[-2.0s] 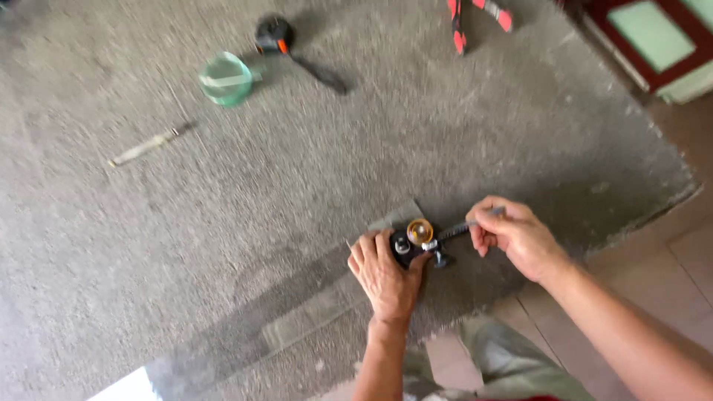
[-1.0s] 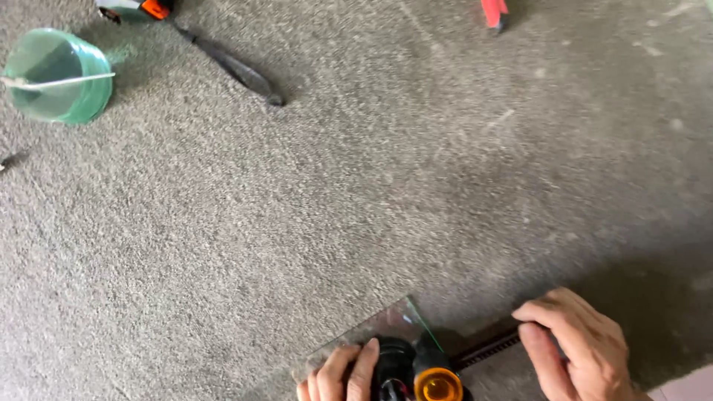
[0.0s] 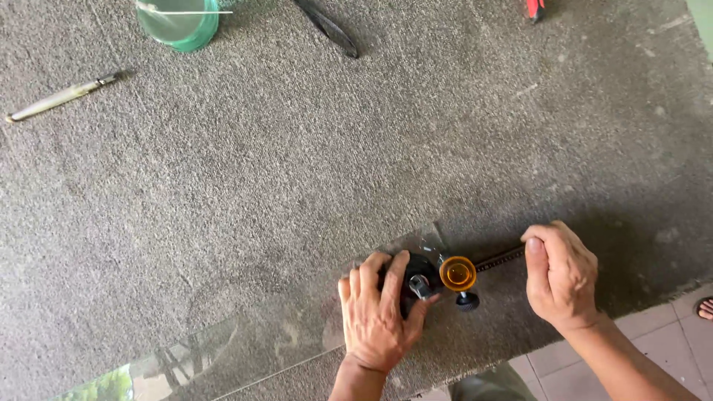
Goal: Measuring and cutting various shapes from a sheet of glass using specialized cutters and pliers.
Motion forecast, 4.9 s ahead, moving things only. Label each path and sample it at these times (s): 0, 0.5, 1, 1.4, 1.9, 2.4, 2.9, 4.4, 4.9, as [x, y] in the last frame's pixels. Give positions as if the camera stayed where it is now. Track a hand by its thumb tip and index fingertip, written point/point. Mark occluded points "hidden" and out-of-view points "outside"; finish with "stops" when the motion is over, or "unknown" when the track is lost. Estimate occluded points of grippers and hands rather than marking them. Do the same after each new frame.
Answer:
circle glass cutter with orange knob: [453, 275] [451, 276] [443, 289] [445, 285] [453, 277] [433, 311] [418, 309] hidden hidden
thin white oil swab stick: [187, 12] [187, 12] [187, 12] [187, 12] [187, 12] [187, 12] [187, 12] [212, 43] [418, 49]
left hand: [435, 300]/[403, 252] [438, 300]/[397, 250] [396, 300]/[385, 272] [405, 299]/[394, 269] [432, 298]/[408, 253] [432, 305]/[416, 264] [439, 310]/[418, 264] unknown
right hand: [534, 236]/[529, 237] [535, 236]/[533, 236] [541, 244]/[540, 242] [538, 241]/[537, 240] [533, 235]/[532, 235] [430, 320]/[435, 298] [418, 305]/[436, 296] [268, 62]/[273, 38] [475, 97]/[467, 95]

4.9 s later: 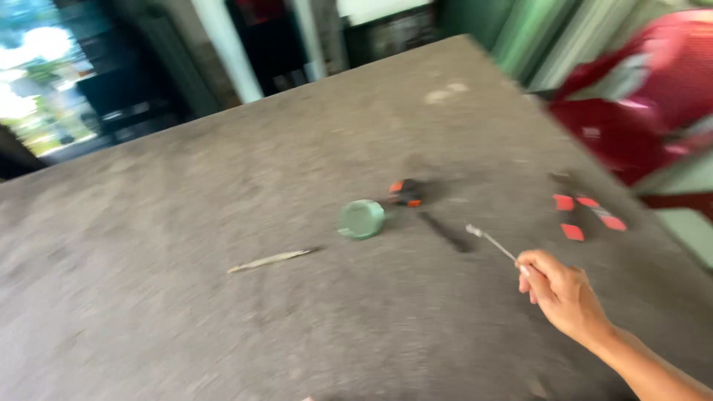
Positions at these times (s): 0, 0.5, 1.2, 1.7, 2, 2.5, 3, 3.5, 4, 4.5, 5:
thin white oil swab stick: [494, 243] outside hidden hidden hidden [711, 357] [709, 391] outside outside outside [543, 351]
right hand: [520, 265]/[514, 264] outside [693, 375]/[693, 379] [670, 395]/outside [666, 397]/outside outside outside outside outside outside [582, 334]/[570, 329]

